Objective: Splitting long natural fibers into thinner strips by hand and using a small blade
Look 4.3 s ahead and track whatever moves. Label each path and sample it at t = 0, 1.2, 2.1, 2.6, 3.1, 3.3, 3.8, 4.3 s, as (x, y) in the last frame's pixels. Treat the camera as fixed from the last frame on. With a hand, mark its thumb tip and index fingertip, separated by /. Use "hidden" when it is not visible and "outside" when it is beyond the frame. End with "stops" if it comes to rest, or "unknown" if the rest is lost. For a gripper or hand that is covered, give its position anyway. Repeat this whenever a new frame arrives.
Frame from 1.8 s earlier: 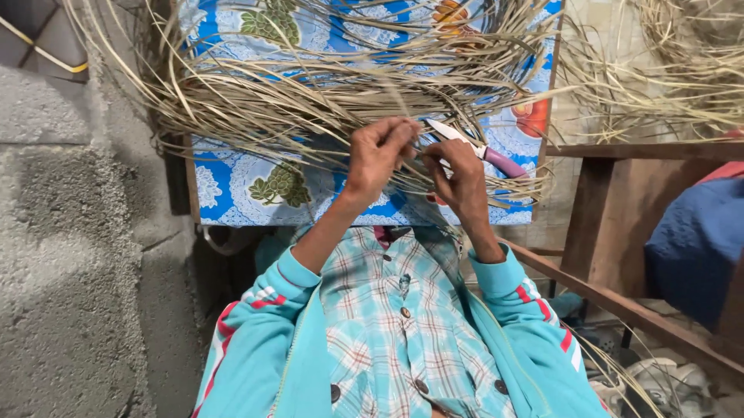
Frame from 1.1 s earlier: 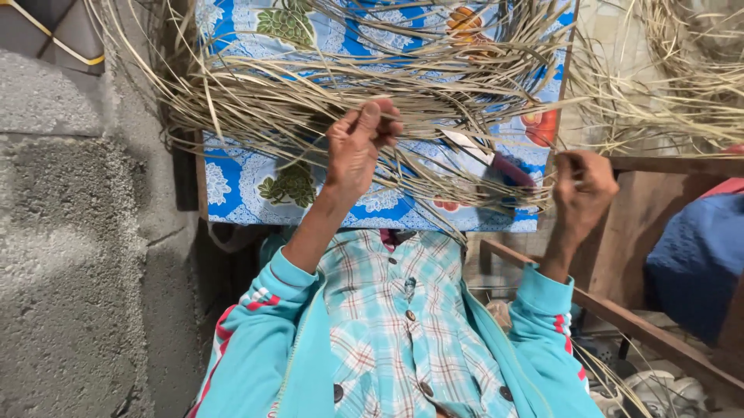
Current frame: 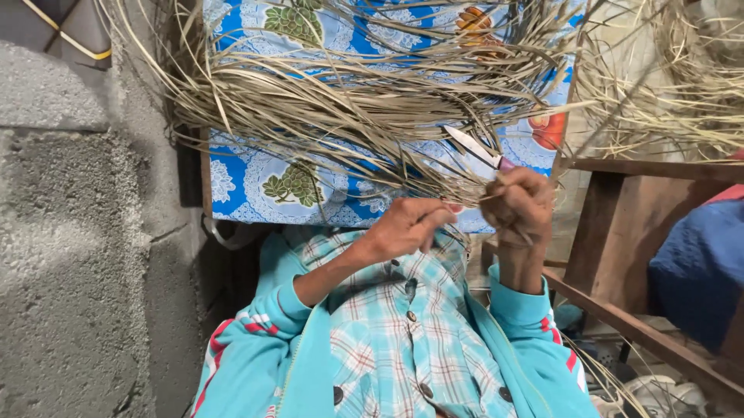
bunch of thin fiber strips plaited together: (428, 183) (428, 183) (428, 183) (428, 183) (428, 183) (428, 183) (421, 179) (410, 174)
long dried fiber strip: (474, 204) (527, 192) (425, 149) (437, 131) (427, 157) (419, 177) (386, 193) hidden
left hand: (454, 209)/(455, 230) (400, 175)/(405, 180) (274, 143)/(281, 151) (313, 141)/(319, 143) (435, 178)/(433, 169) (414, 159)/(412, 157) (348, 159)/(337, 146) (402, 183)/(400, 180)
right hand: (506, 192)/(497, 186) (648, 179)/(636, 174) (574, 124)/(566, 127) (566, 117)/(596, 120) (433, 179)/(433, 176) (427, 192)/(423, 192) (435, 191)/(429, 194) (418, 173)/(421, 176)

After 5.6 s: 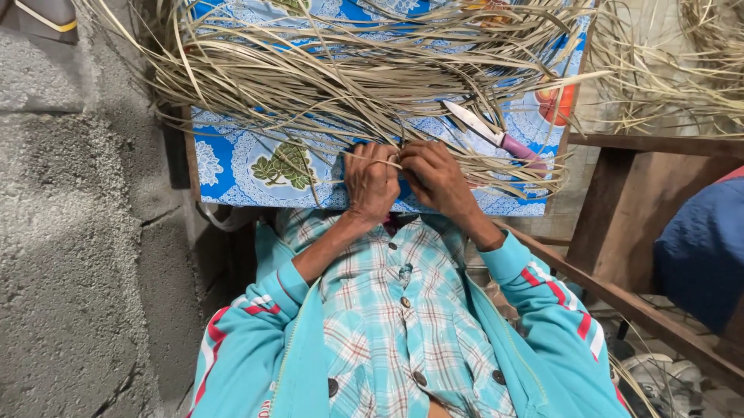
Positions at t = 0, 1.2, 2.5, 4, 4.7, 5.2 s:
bunch of thin fiber strips plaited together: (396, 158) (409, 155) (407, 156) (415, 168) (423, 173) (415, 180)
left hand: (391, 158)/(393, 156) (402, 157)/(400, 159) (401, 164)/(403, 160) (407, 163)/(406, 166) (412, 167)/(410, 170) (403, 168)/(408, 172)
right hand: (401, 172)/(398, 170) (409, 162)/(413, 167) (408, 162)/(405, 152) (415, 172)/(424, 175) (426, 172)/(425, 166) (425, 191)/(417, 180)

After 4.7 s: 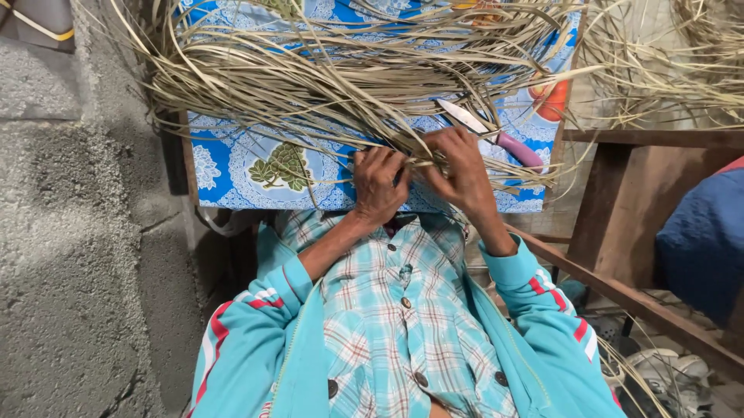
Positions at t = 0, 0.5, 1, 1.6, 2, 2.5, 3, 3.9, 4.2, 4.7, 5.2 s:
bunch of thin fiber strips plaited together: (416, 158) (410, 168) (416, 164) (423, 162) (410, 166) (444, 170) stops
left hand: (409, 161)/(407, 165) (400, 163)/(405, 167) (403, 166)/(404, 167) (401, 166)/(399, 171) (367, 117)/(368, 124) (251, 65)/(188, 44) (429, 145)/(443, 136) (429, 136)/(427, 138) (439, 142)/(435, 142) (460, 97)/(475, 89) (471, 92)/(477, 90)
right hand: (422, 165)/(421, 160) (423, 186)/(414, 175) (504, 159)/(503, 158) (429, 191)/(431, 176) (415, 182)/(413, 174) (465, 136)/(467, 135) (455, 143)/(457, 144) (508, 127)/(505, 130) (491, 130)/(493, 128) (484, 138)/(493, 131) (485, 139)/(495, 140)

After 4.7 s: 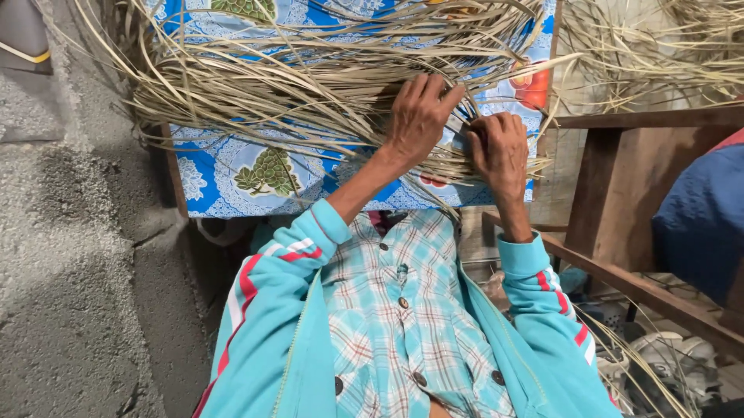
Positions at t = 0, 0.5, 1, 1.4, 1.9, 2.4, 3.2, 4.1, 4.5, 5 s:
long dried fiber strip: hidden hidden (469, 112) (476, 110) (489, 94) (501, 89) (461, 106) (436, 136) (430, 138) (399, 67)
left hand: (441, 92)/(455, 83) (452, 87)/(457, 85) (456, 84)/(453, 88) (460, 103)/(452, 106) (435, 87)/(433, 92) (417, 88)/(416, 90) (427, 139)/(426, 149) (346, 186)/(331, 197) (330, 194)/(325, 204) (294, 155)/(300, 159)
right hand: (468, 132)/(477, 125) (470, 133)/(480, 134) (471, 128)/(481, 115) (501, 102)/(500, 112) (535, 91)/(531, 79) (539, 87)/(530, 93) (441, 122)/(436, 124) (543, 62)/(537, 75) (532, 68)/(527, 76) (573, 40)/(575, 37)

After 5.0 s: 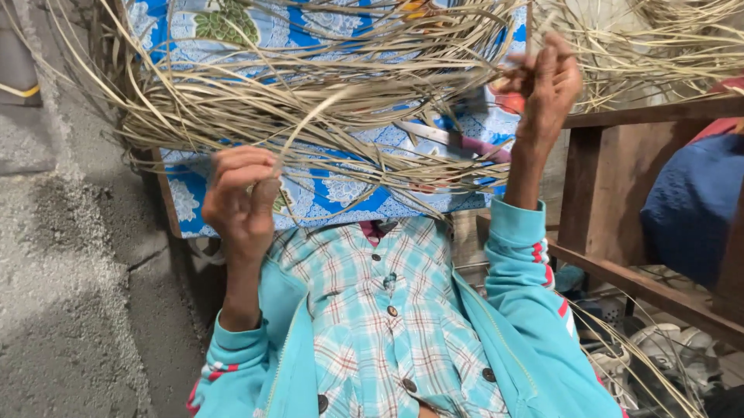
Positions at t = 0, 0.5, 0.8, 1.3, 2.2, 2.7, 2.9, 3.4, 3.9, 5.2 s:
bunch of thin fiber strips plaited together: (395, 174) (377, 172) (380, 169) (381, 165) (379, 171) (381, 172) (387, 173) (387, 167) (384, 161) (390, 171)
long dried fiber strip: (378, 85) (356, 123) (331, 131) (323, 134) hidden hidden hidden hidden hidden hidden
left hand: (281, 174)/(287, 178) (377, 183)/(377, 184) (380, 184)/(377, 185) (381, 177)/(381, 179) (376, 177)/(379, 172) (381, 171)/(381, 171) (378, 172)/(380, 173) (378, 175)/(380, 176) (384, 175)/(383, 173) (386, 178)/(388, 176)
right hand: (542, 50)/(544, 47) (389, 172)/(366, 158) (384, 180)/(385, 176) (392, 169)/(394, 166) (385, 184)/(379, 180) (389, 186)/(385, 183) (399, 186)/(399, 184) (390, 184)/(396, 181) (384, 173)/(389, 180) (391, 182)/(392, 177)

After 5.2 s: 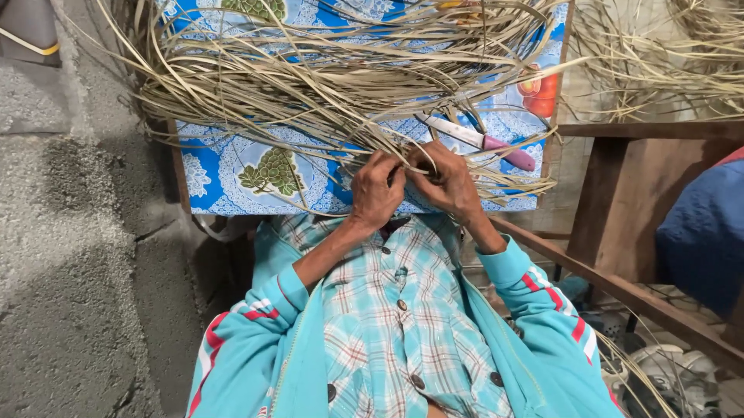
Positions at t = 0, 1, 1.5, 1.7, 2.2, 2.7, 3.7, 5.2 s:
bunch of thin fiber strips plaited together: (407, 163) (413, 167) (412, 168) (422, 165) (419, 156) (436, 157) (453, 155) (459, 163)
left hand: (401, 169)/(403, 167) (404, 165)/(404, 165) (401, 161)/(397, 169) (409, 161)/(406, 168) (420, 161)/(412, 168) (444, 189)/(433, 175) (461, 167)/(455, 148) (271, 10)/(305, 46)
right hand: (406, 174)/(408, 169) (432, 188)/(432, 187) unknown

